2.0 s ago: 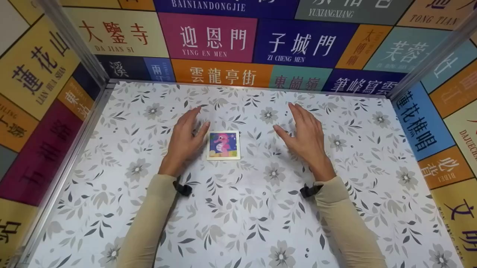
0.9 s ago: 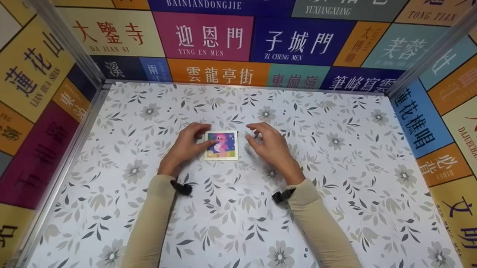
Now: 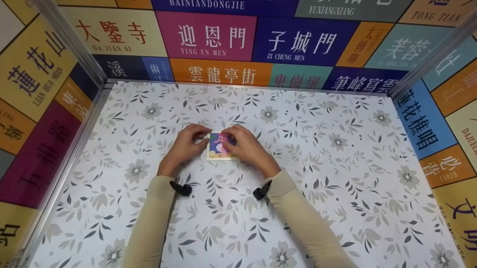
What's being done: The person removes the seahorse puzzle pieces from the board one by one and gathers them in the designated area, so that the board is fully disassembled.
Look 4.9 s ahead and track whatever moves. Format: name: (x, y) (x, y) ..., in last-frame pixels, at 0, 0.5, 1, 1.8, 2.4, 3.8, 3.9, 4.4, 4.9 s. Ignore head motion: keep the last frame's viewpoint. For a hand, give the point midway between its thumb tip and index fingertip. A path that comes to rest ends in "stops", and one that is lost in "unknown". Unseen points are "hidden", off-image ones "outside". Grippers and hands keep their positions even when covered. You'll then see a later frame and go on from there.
right hand: (227, 136) (222, 135) (222, 134) (220, 135) (219, 135) (218, 134) (219, 134) (219, 133) (225, 130)

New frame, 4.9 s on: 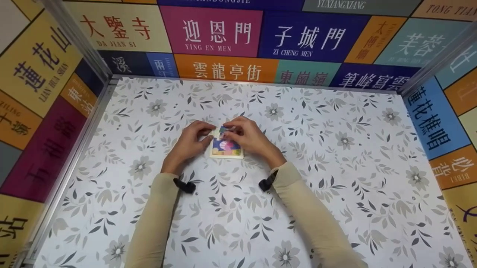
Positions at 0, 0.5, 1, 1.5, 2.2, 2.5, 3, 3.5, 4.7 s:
teal corner puzzle piece: (224, 130) (249, 130) (251, 137) (251, 136) (251, 135) (250, 136) hidden hidden hidden
right hand: (229, 127) (254, 128) (256, 134) (255, 131) (255, 131) (255, 131) (244, 129) (229, 131) (231, 130)

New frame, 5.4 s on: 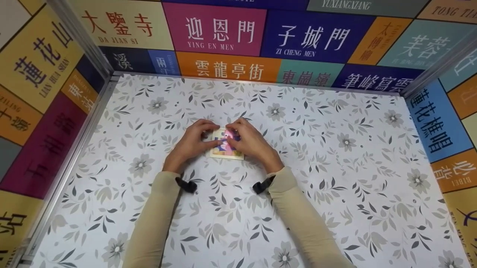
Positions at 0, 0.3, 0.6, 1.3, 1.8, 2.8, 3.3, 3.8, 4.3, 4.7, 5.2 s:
pink seahorse head puzzle piece: (229, 134) (229, 134) (229, 134) (229, 134) (231, 133) (263, 136) stops
right hand: (231, 130) (231, 131) (231, 131) (231, 132) (234, 131) (266, 135) (269, 133) (270, 133) (270, 134) (268, 131) (259, 129)

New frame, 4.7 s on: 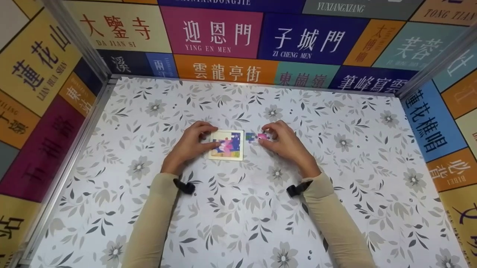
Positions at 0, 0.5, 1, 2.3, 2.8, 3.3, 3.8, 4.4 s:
dark blue corner puzzle piece: (236, 136) (236, 136) (236, 136) (235, 137) (236, 136) (237, 136) (242, 135) (255, 135)
right hand: (266, 132) (257, 131) (244, 131) (239, 134) (238, 133) (238, 132) (244, 130) (260, 133)

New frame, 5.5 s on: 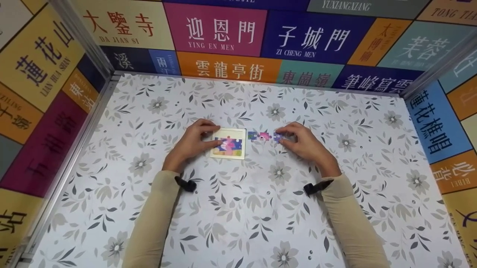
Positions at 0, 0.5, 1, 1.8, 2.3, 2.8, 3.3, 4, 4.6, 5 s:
right hand: (282, 134) (281, 133) (279, 131) (248, 131) (229, 139) stops

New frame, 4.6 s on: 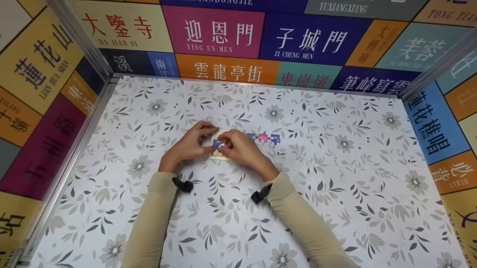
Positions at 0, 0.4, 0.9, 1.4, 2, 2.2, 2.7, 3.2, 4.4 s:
blue and white edge puzzle piece: (218, 144) (219, 141) (226, 138) (241, 140) (254, 138) (254, 141) (252, 147) stops
right hand: (225, 142) (226, 139) (232, 135) (247, 137) (262, 137) (260, 140) (258, 147) (257, 146) (253, 144)

